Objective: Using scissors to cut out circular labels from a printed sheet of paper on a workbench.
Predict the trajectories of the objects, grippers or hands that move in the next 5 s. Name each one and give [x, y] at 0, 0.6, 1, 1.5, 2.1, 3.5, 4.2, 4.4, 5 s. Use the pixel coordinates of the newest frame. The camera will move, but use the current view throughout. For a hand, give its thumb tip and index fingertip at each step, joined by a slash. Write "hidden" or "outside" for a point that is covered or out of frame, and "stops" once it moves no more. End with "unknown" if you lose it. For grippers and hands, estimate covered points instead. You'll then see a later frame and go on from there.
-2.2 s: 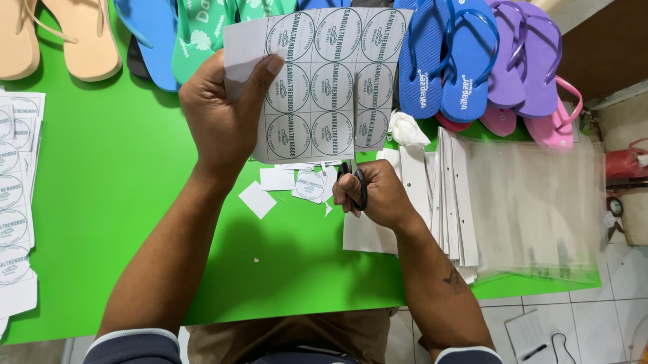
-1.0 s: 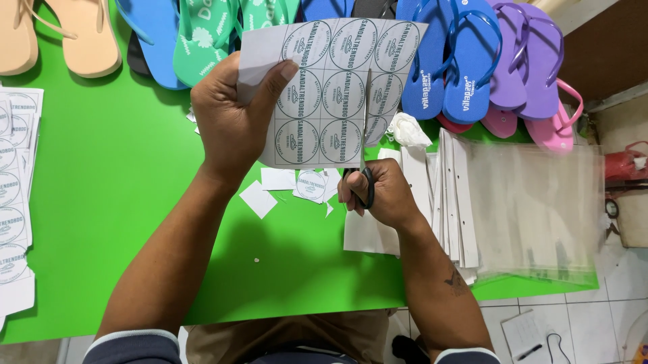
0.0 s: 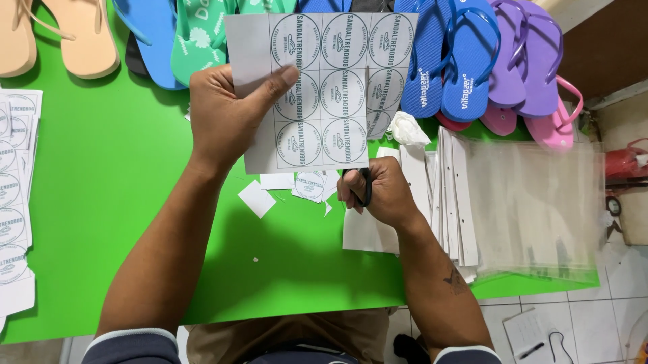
black-handled scissors: [363, 168] [360, 152] [360, 151] [361, 151] [364, 152] [366, 148] stops
printed sheet of round labels: [312, 93] [311, 101] [312, 100] [311, 103] [314, 108] [316, 113] [317, 116] stops
left hand: [292, 76]/[288, 69] [292, 86]/[285, 93] [293, 85]/[286, 90] [293, 87]/[287, 90] [299, 94]/[295, 92] [303, 100]/[300, 94] [305, 103]/[302, 97] [306, 105]/[303, 104] [311, 100]/[302, 115]

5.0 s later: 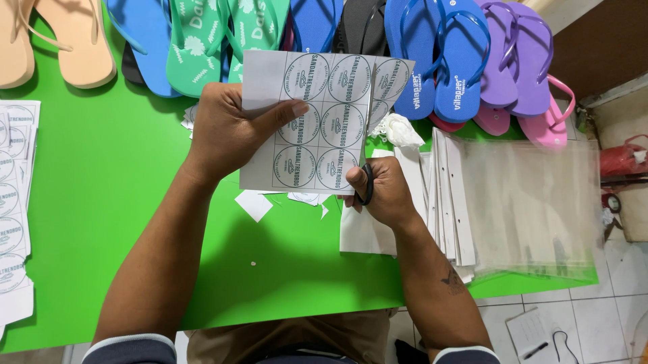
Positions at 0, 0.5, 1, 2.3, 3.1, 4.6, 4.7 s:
black-handled scissors: [363, 147] [367, 147] [366, 146] [426, 121] [414, 135] [393, 142] [398, 139]
printed sheet of round labels: [312, 122] [315, 128] [315, 128] [189, 130] stops
narrow strip of round labels: hidden hidden hidden [350, 126] [338, 131] [301, 111] [300, 109]
left hand: [303, 104]/[295, 119] [304, 110]/[296, 122] [305, 110]/[297, 123] [166, 61]/[121, 43] [320, 114]/[300, 109] [298, 96]/[301, 95] [297, 94]/[299, 92]
right hand: [342, 166]/[349, 198] [346, 167]/[354, 197] [344, 164]/[354, 198] [395, 119]/[382, 131] [353, 143]/[388, 134] [333, 167]/[361, 146] [337, 165]/[364, 145]

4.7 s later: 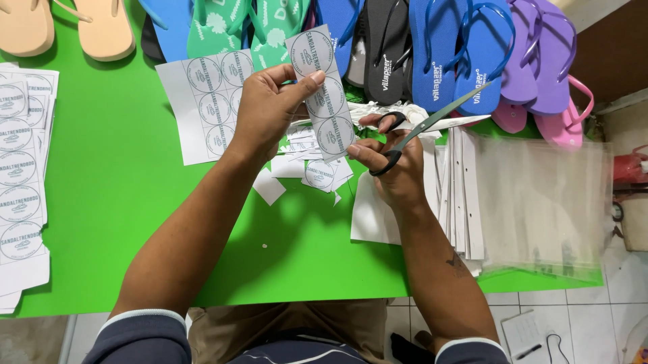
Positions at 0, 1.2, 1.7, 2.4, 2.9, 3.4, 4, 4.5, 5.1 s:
black-handled scissors: [418, 128] [448, 128] [458, 136] [448, 133] [404, 120] [372, 130] [426, 121] [434, 121] [446, 118]
narrow strip of round labels: [321, 93] [326, 130] [357, 89] [328, 119] [293, 87] [293, 89] [316, 103] [332, 103] [343, 102]
left hand: [322, 76]/[322, 75] [330, 88]/[332, 110] [301, 80]/[354, 88] [367, 126]/[358, 133] [339, 90]/[335, 98] [339, 92]/[332, 87] [362, 113]/[357, 117] [349, 102]/[345, 129] [359, 107]/[351, 121]
right hand: [354, 151]/[383, 133] [378, 127]/[409, 121] [400, 123]/[428, 124] [380, 128]/[407, 123] [391, 128]/[364, 149] [350, 150]/[339, 163] [372, 133]/[374, 132] [380, 135]/[387, 131] [394, 128]/[395, 125]

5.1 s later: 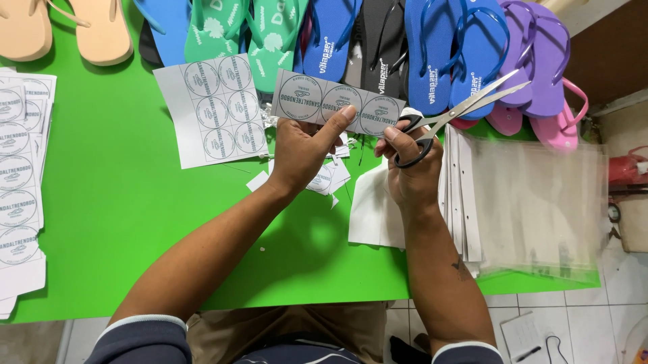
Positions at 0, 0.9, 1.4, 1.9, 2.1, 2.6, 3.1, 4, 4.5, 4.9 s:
black-handled scissors: [441, 120] [354, 142] [349, 143] [420, 131] [433, 128] [433, 121] [347, 150] [350, 146] stops
narrow strip of round labels: [339, 105] [288, 91] [289, 90] [316, 105] [331, 113] [329, 87] [312, 70] [324, 94] stops
left hand: [355, 111]/[347, 125] [334, 97]/[321, 80] [333, 100]/[322, 86] [364, 111]/[352, 105] [369, 120]/[358, 124] [340, 88]/[339, 99] [319, 86]/[308, 71] [335, 105]/[329, 93] [338, 101]/[333, 92] [339, 100]/[333, 88]
right hand: [390, 131]/[391, 128] [341, 168]/[327, 181] [335, 167]/[325, 185] [362, 133]/[364, 134] [377, 132]/[384, 134] [393, 133]/[385, 142] [335, 179]/[320, 188] [338, 171]/[327, 187] [337, 171]/[333, 190] [338, 171]/[334, 190]

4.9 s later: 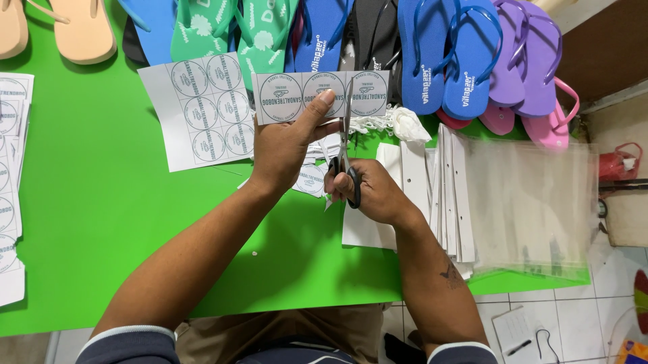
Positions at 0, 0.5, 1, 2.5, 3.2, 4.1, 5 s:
black-handled scissors: [343, 147] [344, 147] [344, 146] [343, 146] [343, 146] [341, 148] [324, 162]
narrow strip of round labels: [322, 95] [323, 97] [322, 97] [316, 93] [314, 92] [312, 100] [269, 82]
left hand: [332, 101]/[325, 88] [334, 100]/[328, 86] [332, 99]/[323, 82] [329, 99]/[317, 79] [330, 99]/[317, 83] [337, 96]/[327, 97] [312, 86]/[307, 88]
right hand: [332, 173]/[327, 192] [333, 172]/[328, 192] [330, 172]/[328, 194] [327, 170]/[333, 195] [326, 172]/[334, 197] [321, 172]/[330, 195] [310, 190]/[327, 211]

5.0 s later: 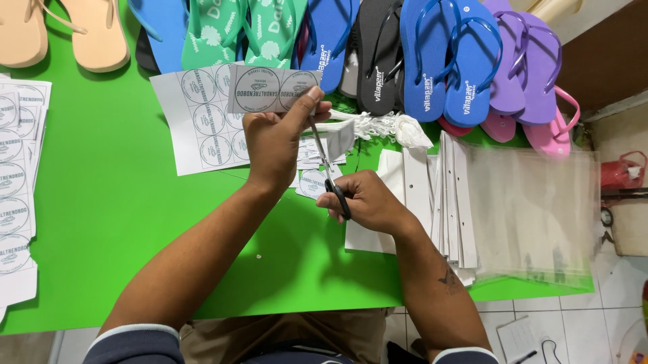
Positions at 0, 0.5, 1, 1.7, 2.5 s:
black-handled scissors: [327, 168] [399, 126] [421, 125] [436, 128] [442, 136]
narrow strip of round labels: [275, 90] [312, 142] [296, 145] hidden hidden
single square-cut label: [339, 140] [339, 140] [342, 179] [350, 137] [357, 144]
left hand: [317, 94]/[312, 96] [290, 182]/[279, 180] [344, 183]/[337, 157] [349, 132]/[340, 137] [361, 158]/[338, 157]
right hand: [314, 195]/[330, 215] [383, 132]/[365, 166] [407, 126]/[379, 149] [423, 131]/[386, 136] [378, 138]/[402, 131]

